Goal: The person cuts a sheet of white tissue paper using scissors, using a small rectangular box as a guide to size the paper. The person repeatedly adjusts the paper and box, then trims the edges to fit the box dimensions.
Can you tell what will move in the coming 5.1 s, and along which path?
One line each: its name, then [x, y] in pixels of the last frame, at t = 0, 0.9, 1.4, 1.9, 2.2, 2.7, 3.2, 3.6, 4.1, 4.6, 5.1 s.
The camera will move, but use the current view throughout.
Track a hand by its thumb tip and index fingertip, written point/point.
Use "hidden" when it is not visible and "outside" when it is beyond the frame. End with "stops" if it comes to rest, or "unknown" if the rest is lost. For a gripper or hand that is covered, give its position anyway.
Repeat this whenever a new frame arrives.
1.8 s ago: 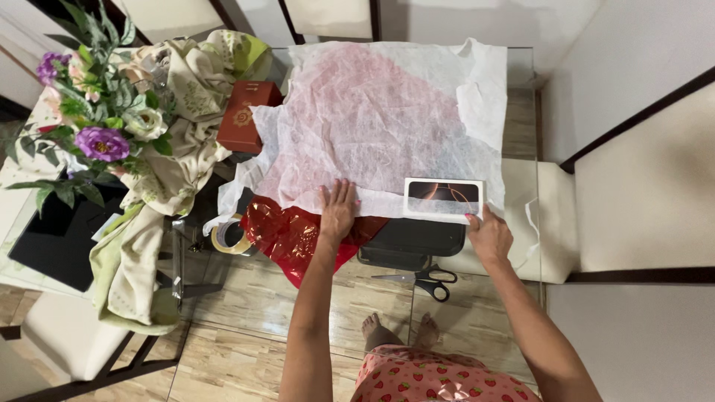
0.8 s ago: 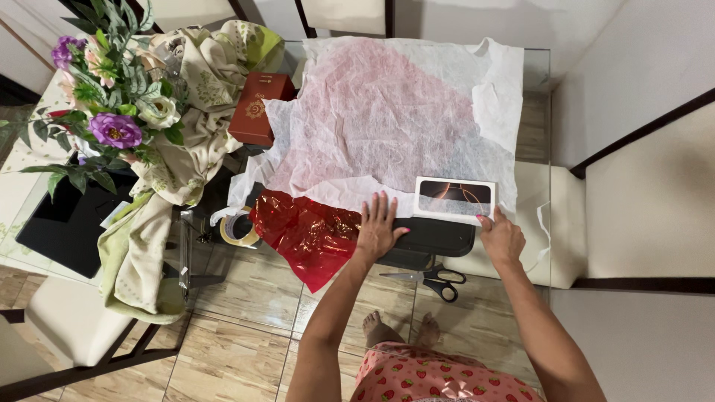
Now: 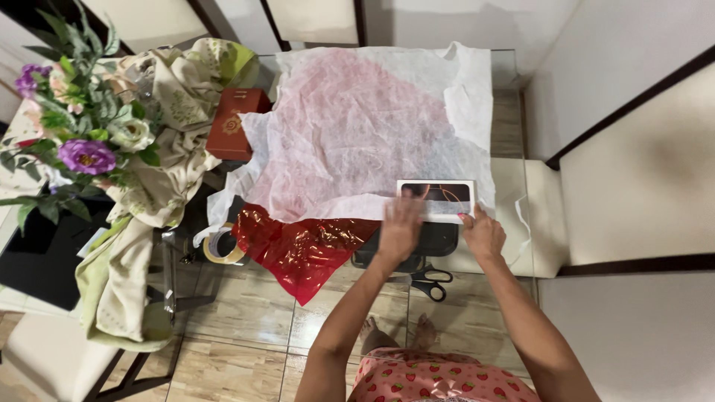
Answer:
black-handled scissors: [419, 280] [419, 280] [419, 280] [419, 280] [419, 280] [419, 280] [421, 281] [419, 284] [521, 249] [540, 187] [541, 166]
left hand: [417, 220]/[413, 197] [439, 229]/[439, 208] [430, 216]/[432, 203] stops
right hand: [462, 216]/[475, 205] [452, 205]/[459, 182] [457, 200]/[459, 182] [467, 176]/[458, 167] [461, 185]/[462, 182] [455, 302]/[448, 277] [439, 301]/[439, 285] [435, 292]/[433, 280] [531, 267]/[530, 260] [538, 199]/[556, 204] [540, 172]/[553, 181]

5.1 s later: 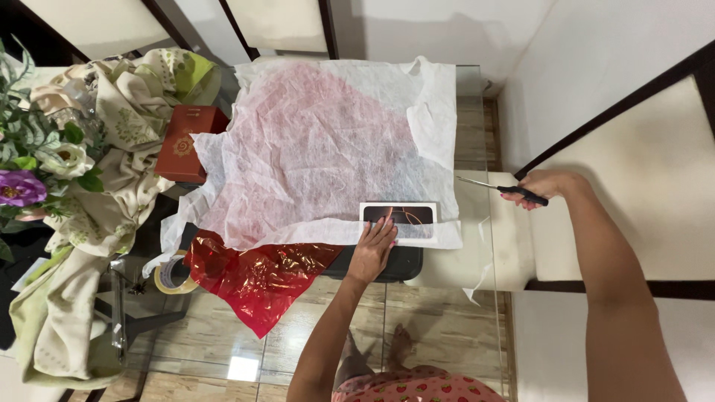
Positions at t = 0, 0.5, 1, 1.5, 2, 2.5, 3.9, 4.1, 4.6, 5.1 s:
white tissue paper sheet: [334, 152] [335, 148] [334, 150] [336, 158] [338, 160] [339, 159] [338, 163] stops
black-handled scissors: [505, 190] [499, 190] [503, 194] [506, 196] [506, 184] [499, 179] [479, 173] stops
left hand: [391, 244]/[395, 228] [399, 232]/[399, 221] [435, 233]/[429, 214] [464, 242]/[454, 241] [457, 214]/[458, 193] [459, 208]/[454, 192] stops
right hand: [504, 197]/[516, 205] [500, 199]/[512, 205] [501, 204]/[520, 210] [504, 203]/[519, 210] [505, 194]/[521, 199] [500, 187]/[514, 192] [481, 180]/[491, 185] stops

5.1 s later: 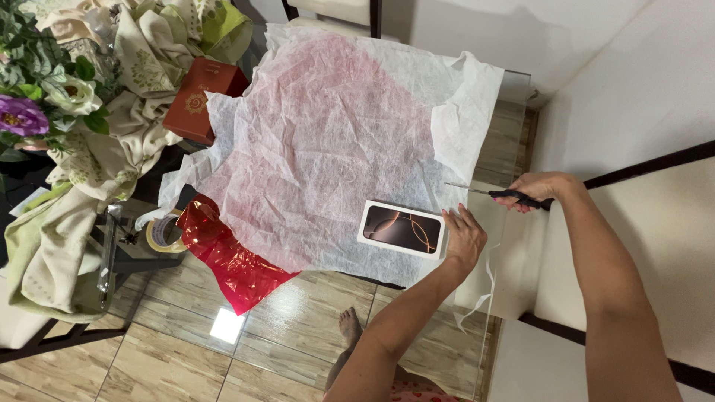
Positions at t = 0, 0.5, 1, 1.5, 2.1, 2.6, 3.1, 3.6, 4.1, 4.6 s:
black-handled scissors: [496, 193] [498, 195] [487, 190] [483, 189] [471, 186] [468, 184] [459, 181] [451, 176] [447, 176] [438, 172]
right hand: [497, 202]/[511, 208] [499, 207]/[517, 210] [487, 201]/[504, 205] [484, 200]/[503, 204] [470, 198]/[492, 200] [467, 194]/[484, 199] [460, 192]/[479, 195] [447, 187]/[473, 190] [448, 188]/[469, 189] [435, 184]/[460, 185]

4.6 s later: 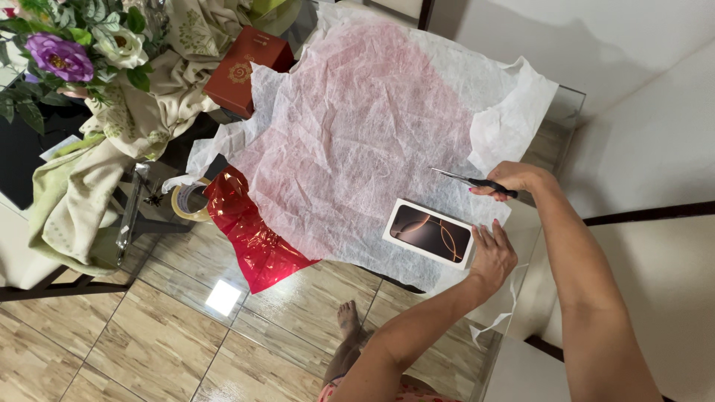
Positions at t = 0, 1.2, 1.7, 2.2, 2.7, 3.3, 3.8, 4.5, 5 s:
black-handled scissors: [476, 182] [480, 178] [493, 182] [504, 197] [490, 184] [491, 184] [479, 179] [466, 173] [467, 172]
left hand: [500, 251]/[499, 228] [498, 231]/[504, 209] [494, 216]/[495, 210] [483, 223]/[484, 219] [478, 226]/[477, 221] [473, 215]/[478, 202] [471, 210]/[469, 201] [478, 213]/[478, 207] [479, 215]/[479, 208]
right hand: [472, 194]/[497, 198] [481, 186]/[498, 193] [494, 192]/[514, 198] [506, 205]/[523, 215] [491, 192]/[506, 204] [492, 191]/[508, 202] [480, 187]/[496, 196] [466, 183]/[486, 189] [468, 183]/[485, 188]

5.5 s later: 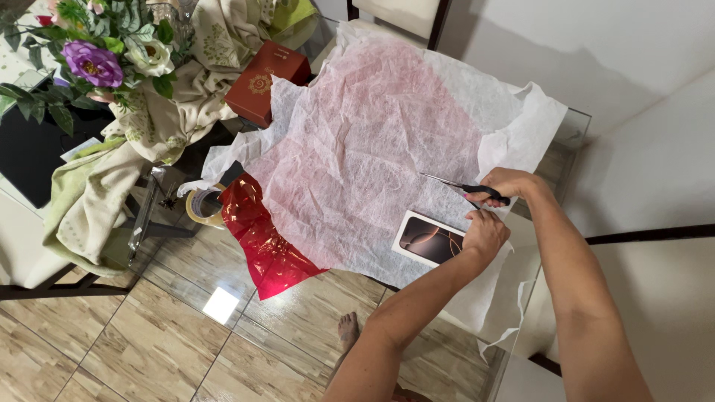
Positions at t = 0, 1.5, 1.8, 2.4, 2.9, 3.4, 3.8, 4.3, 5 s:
white tissue paper sheet: [398, 156] [396, 153] [399, 154] [398, 165] [399, 168] [395, 168] [389, 166] stops
black-handled scissors: [467, 188] [448, 176] [465, 184] [492, 213] [500, 218] [506, 218] [446, 244] [438, 248] [436, 247]
left hand: [489, 234]/[489, 228] [490, 231]/[488, 224] [488, 231]/[486, 226] [459, 206]/[466, 195] [386, 220]/[386, 216] [369, 306]/[374, 279] [345, 272]/[353, 259] [339, 272]/[339, 258] [357, 272]/[360, 275]
right hand: [468, 199]/[485, 205] [450, 189]/[468, 191] [467, 196]/[477, 200] [483, 231]/[487, 222] [489, 238]/[503, 239] [493, 232]/[510, 237] [453, 270]/[464, 256] [443, 277]/[455, 262] [443, 272]/[453, 260]

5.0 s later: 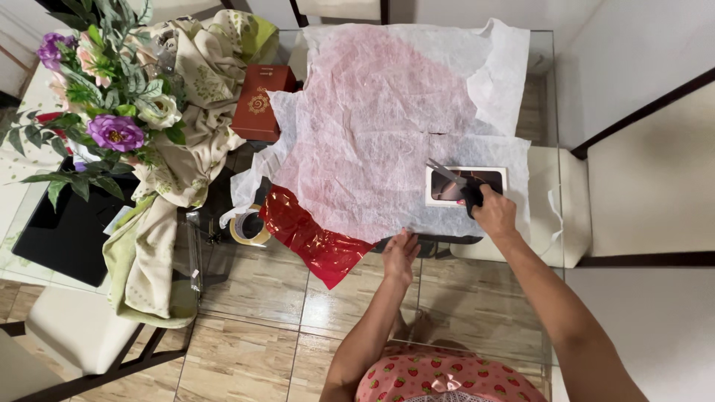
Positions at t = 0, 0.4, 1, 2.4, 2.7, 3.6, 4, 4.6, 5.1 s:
black-handled scissors: [463, 185] [463, 185] [464, 184] [409, 281] [405, 274] [396, 257] [398, 257] [398, 255] [396, 248]
left hand: [403, 231]/[405, 234] [399, 220]/[402, 227] [384, 223]/[391, 232] [388, 225]/[392, 231] [386, 224]/[390, 229] stops
right hand: [476, 204]/[481, 190] [477, 205]/[482, 192] [479, 206]/[483, 190] [410, 287]/[404, 305] [402, 279]/[397, 296] [393, 264]/[390, 279] [396, 259]/[392, 277] [395, 259]/[395, 277] [393, 250]/[392, 269]

